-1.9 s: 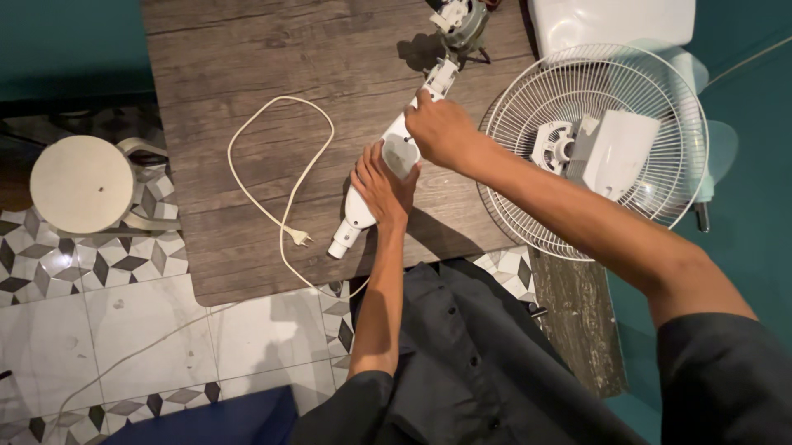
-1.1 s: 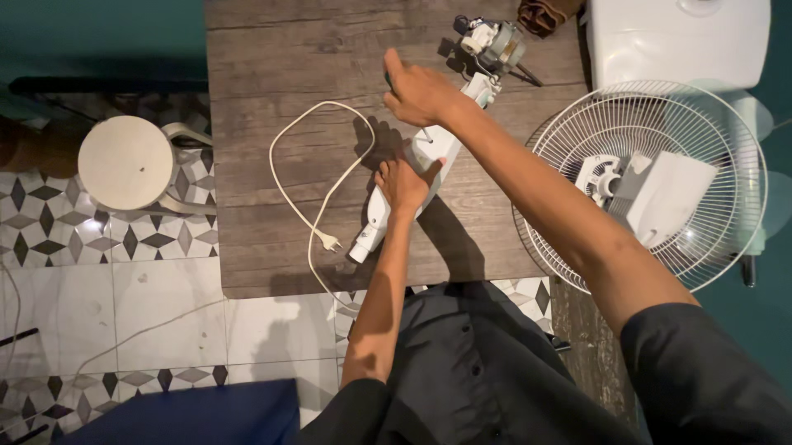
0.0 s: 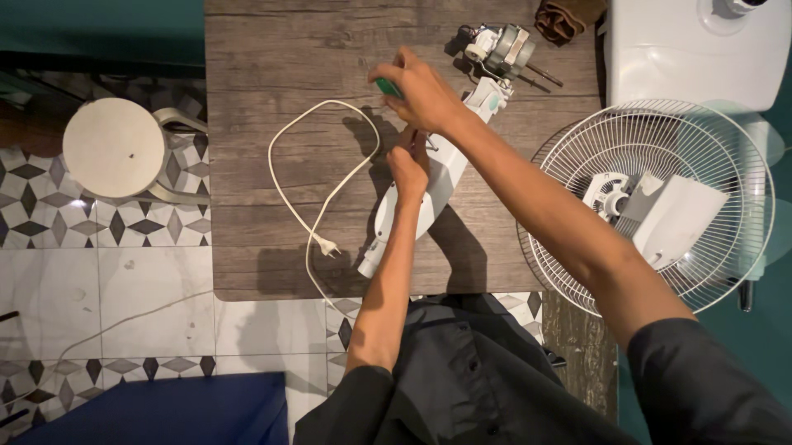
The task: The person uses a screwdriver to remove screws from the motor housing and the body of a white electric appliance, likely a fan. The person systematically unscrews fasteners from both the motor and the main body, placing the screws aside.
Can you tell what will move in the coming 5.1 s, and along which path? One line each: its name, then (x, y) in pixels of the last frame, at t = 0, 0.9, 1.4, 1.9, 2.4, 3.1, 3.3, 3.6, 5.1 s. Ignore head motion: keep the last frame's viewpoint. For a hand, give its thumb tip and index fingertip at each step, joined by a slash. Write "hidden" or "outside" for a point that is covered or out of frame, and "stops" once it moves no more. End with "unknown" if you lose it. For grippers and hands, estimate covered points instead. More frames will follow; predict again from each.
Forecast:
green-handled screwdriver: (401, 101) (399, 115) (440, 129) (452, 147) (451, 148) (466, 143) (457, 152) (456, 153) (483, 178)
white fan body with attached motor and cord: (432, 174) (436, 178) (448, 180) (454, 184) (456, 184) (460, 184) (460, 181) (464, 183) (434, 167)
left hand: (423, 132)/(420, 123) (425, 135)/(423, 131) (458, 150)/(444, 150) (462, 162)/(462, 153) (471, 163)/(453, 158) (474, 162)/(456, 153) (473, 165)/(458, 164) (462, 170)/(455, 157) (432, 197)/(415, 151)
right hand: (387, 103)/(374, 76) (441, 82)/(450, 74) (468, 143)/(493, 111) (475, 148)/(497, 116) (475, 150)/(496, 118) (477, 149)/(497, 117) (478, 150)/(498, 116) (477, 145)/(473, 121) (484, 182)/(496, 178)

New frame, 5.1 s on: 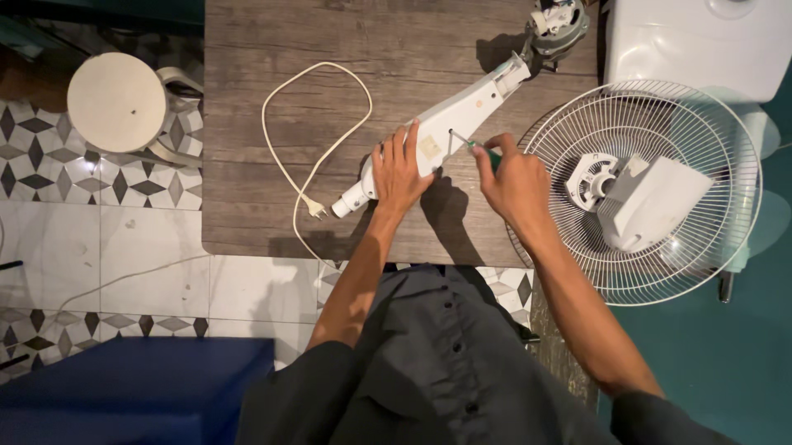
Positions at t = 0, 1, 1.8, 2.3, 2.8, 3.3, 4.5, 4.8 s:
green-handled screwdriver: (479, 150) (479, 166) (536, 180) (523, 192) (494, 171) (486, 170) (464, 200) (468, 206)
left hand: (429, 172)/(414, 122) (435, 172)/(414, 123) (438, 173)/(412, 121) (441, 174)/(416, 124) (437, 175)/(416, 127) (418, 182)/(387, 130) (420, 182)/(402, 141) (420, 183)/(404, 144)
right hand: (479, 153)/(492, 150) (487, 191)/(491, 162) (536, 190)/(551, 179) (523, 206)/(535, 190) (494, 187)/(503, 169) (487, 185)/(495, 165) (470, 215)/(473, 193) (474, 223)/(479, 201)

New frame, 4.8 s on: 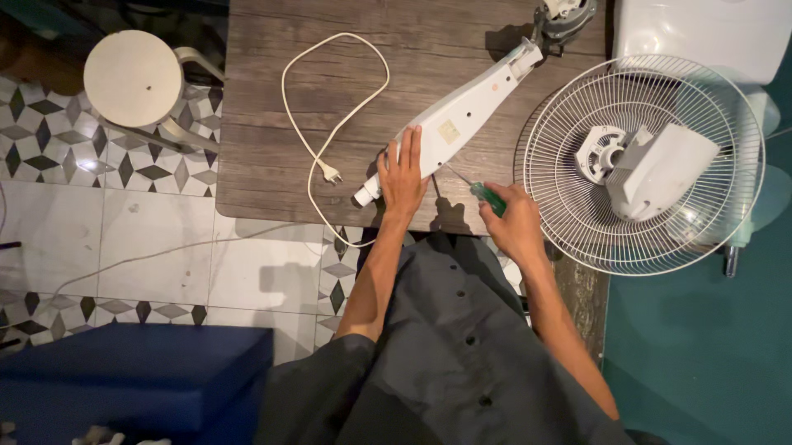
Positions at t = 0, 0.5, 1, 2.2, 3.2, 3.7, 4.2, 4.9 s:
green-handled screwdriver: (478, 189) (464, 189) (463, 189) (452, 185) (458, 181) (452, 184) (453, 186) (466, 192)
left hand: (427, 172)/(416, 129) (425, 175)/(416, 130) (435, 175)/(410, 126) (420, 179)/(410, 114) (421, 180)/(412, 117) (421, 179)/(414, 116) (421, 178)/(412, 114) (422, 178)/(408, 111)
right hand: (483, 205)/(488, 185) (466, 202)/(471, 184) (462, 196)/(468, 181) (449, 194)/(458, 191) (459, 178)/(478, 194) (451, 193)/(465, 184) (462, 199)/(449, 186) (472, 210)/(471, 185)

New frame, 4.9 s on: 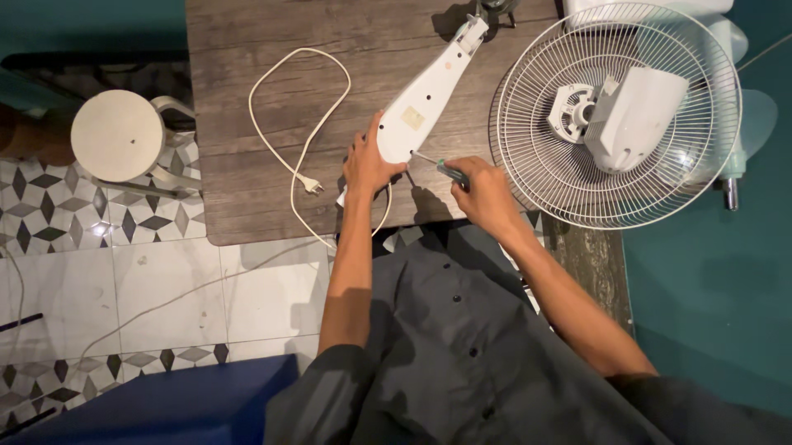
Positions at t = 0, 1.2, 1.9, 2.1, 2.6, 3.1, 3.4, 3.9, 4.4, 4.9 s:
right hand: (455, 185)/(448, 162) (437, 170)/(436, 152) (439, 164)/(442, 155) (433, 175)/(431, 162) (435, 182)/(431, 166) (436, 181)/(429, 167) (433, 175)/(431, 160) (443, 189)/(428, 170) (430, 176)/(446, 182) (443, 184)/(436, 170)

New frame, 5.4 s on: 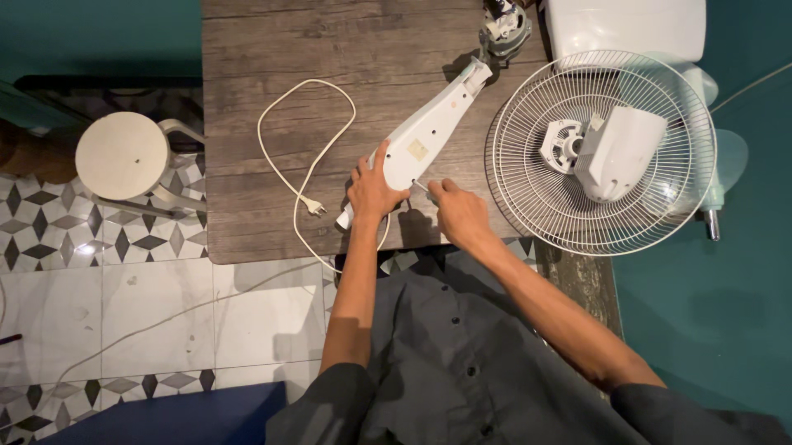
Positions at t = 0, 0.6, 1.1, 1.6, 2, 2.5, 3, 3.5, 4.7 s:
green-handled screwdriver: (433, 194) (435, 195) (436, 192) (436, 196) (437, 197) (444, 192) (449, 191) (447, 192) (444, 198)
right hand: (441, 208)/(434, 189) (439, 209)/(435, 194) (435, 206)/(438, 191) (442, 206)/(431, 191) (446, 212)/(433, 194) (444, 198)/(448, 186) (455, 199)/(458, 188) (450, 198)/(452, 187) (447, 201)/(452, 195)

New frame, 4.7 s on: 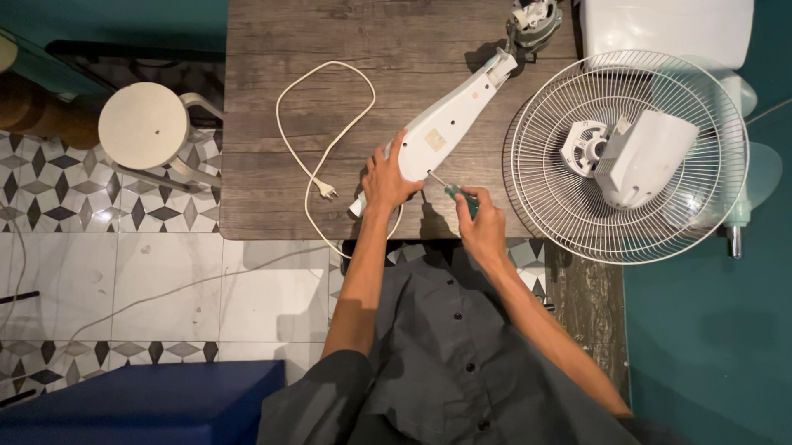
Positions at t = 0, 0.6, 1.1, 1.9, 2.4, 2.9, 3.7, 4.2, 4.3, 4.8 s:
green-handled screwdriver: (455, 193) (454, 188) (455, 190) (473, 184) (461, 186) (455, 185) stops
right hand: (458, 196)/(464, 190) (462, 211)/(456, 194) (456, 193)/(464, 192) (485, 201)/(469, 180) (469, 202)/(461, 179) (458, 198)/(456, 177) (448, 198)/(448, 180) (472, 196)/(449, 184) (468, 193)/(451, 183) (451, 196)/(466, 193)

